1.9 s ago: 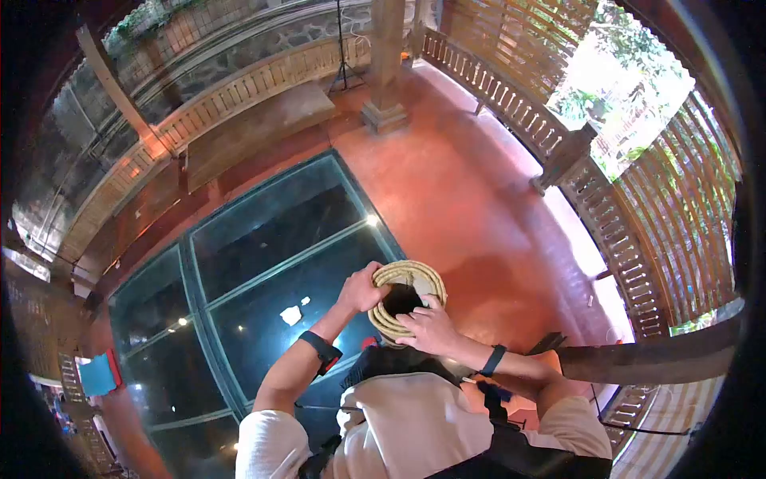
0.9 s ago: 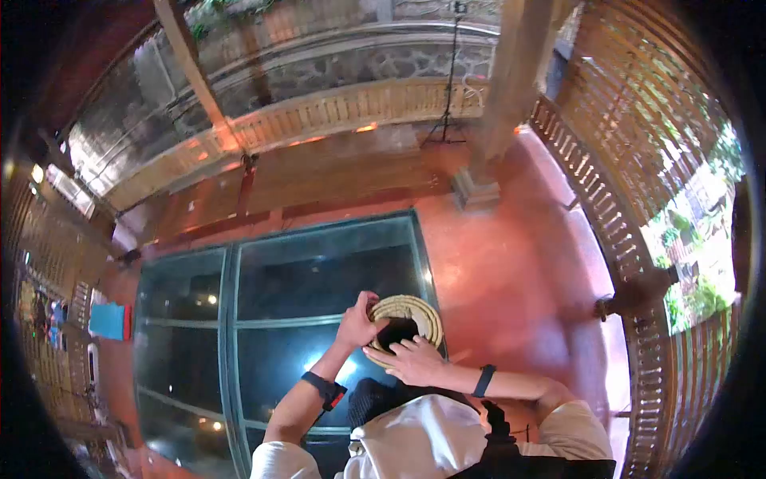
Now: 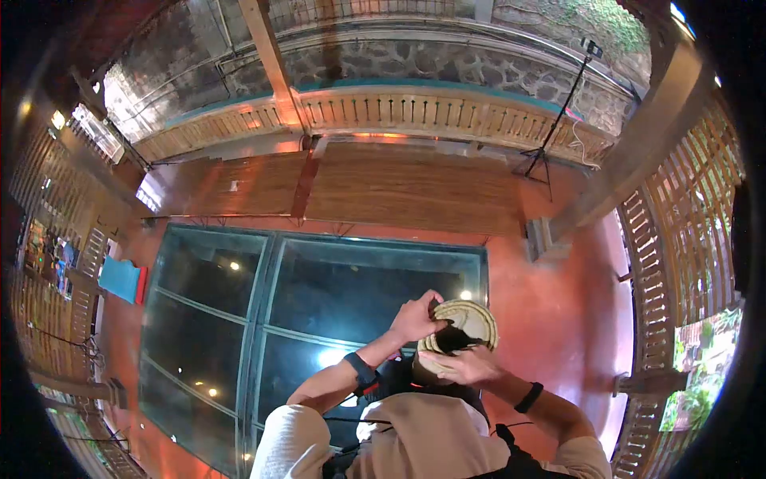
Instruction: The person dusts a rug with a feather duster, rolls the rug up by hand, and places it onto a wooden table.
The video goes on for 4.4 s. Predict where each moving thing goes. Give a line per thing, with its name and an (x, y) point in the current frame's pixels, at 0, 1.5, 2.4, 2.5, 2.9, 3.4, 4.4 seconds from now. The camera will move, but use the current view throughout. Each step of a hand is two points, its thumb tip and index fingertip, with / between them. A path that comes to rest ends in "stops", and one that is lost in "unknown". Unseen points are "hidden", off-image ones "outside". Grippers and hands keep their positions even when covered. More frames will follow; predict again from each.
rolled beige rug: (455, 340) (391, 213) (350, 227) (354, 227) (418, 236) (501, 245) (500, 231)
left hand: (446, 325)/(439, 303) (381, 195)/(373, 183) (323, 261)/(325, 261) (328, 260)/(330, 260) (371, 254)/(376, 251) (456, 265)/(459, 253) (436, 224)/(435, 227)
right hand: (442, 375)/(426, 354) (386, 199)/(381, 189) (373, 215)/(370, 195) (384, 218)/(379, 199) (444, 228)/(441, 208) (519, 233)/(519, 222) (543, 214)/(549, 216)

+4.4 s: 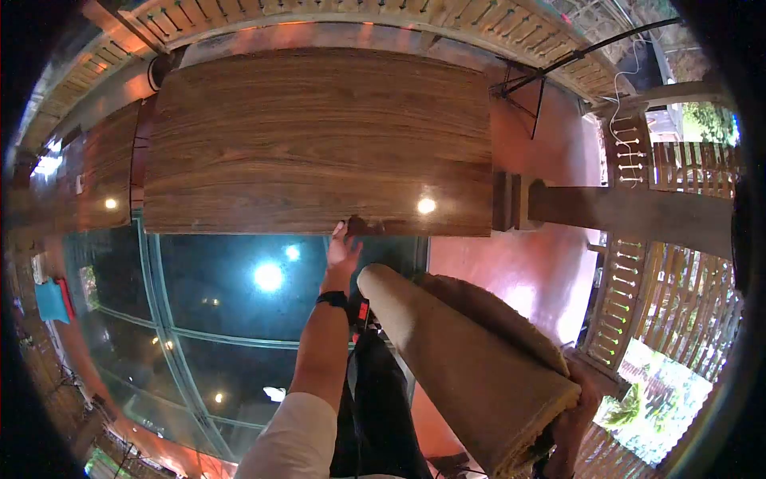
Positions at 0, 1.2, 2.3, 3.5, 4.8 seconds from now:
rolled beige rug: (461, 359) (458, 411) hidden hidden (620, 116)
left hand: (342, 225)/(341, 220) (472, 363)/(487, 316) unknown
right hand: (557, 387)/(566, 369) (520, 437)/(536, 409) unknown

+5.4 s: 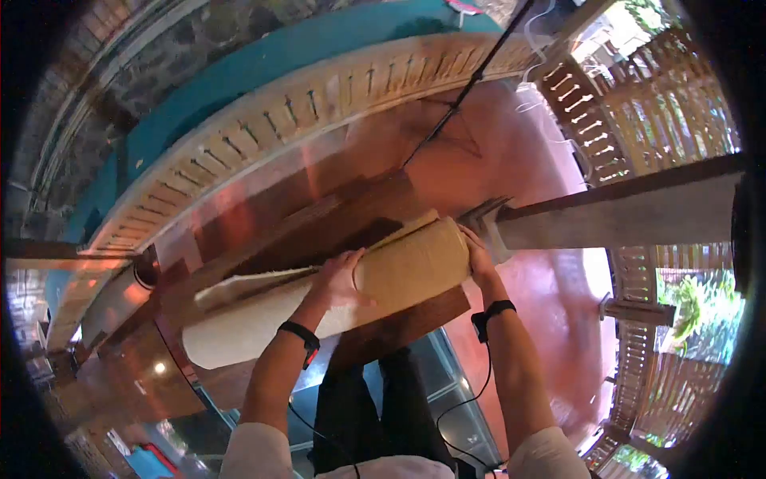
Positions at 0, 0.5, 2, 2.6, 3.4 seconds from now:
rolled beige rug: (341, 297) (297, 297) (225, 234) (244, 216) (240, 216)
left hand: (371, 305)/(363, 250) (350, 300)/(334, 253) (224, 245)/(226, 251) (232, 229)/(238, 227) (253, 259)/(255, 253)
right hand: (458, 237)/(456, 224) (353, 296)/(344, 247) (231, 233)/(234, 200) (237, 214)/(234, 195) (269, 239)/(267, 226)

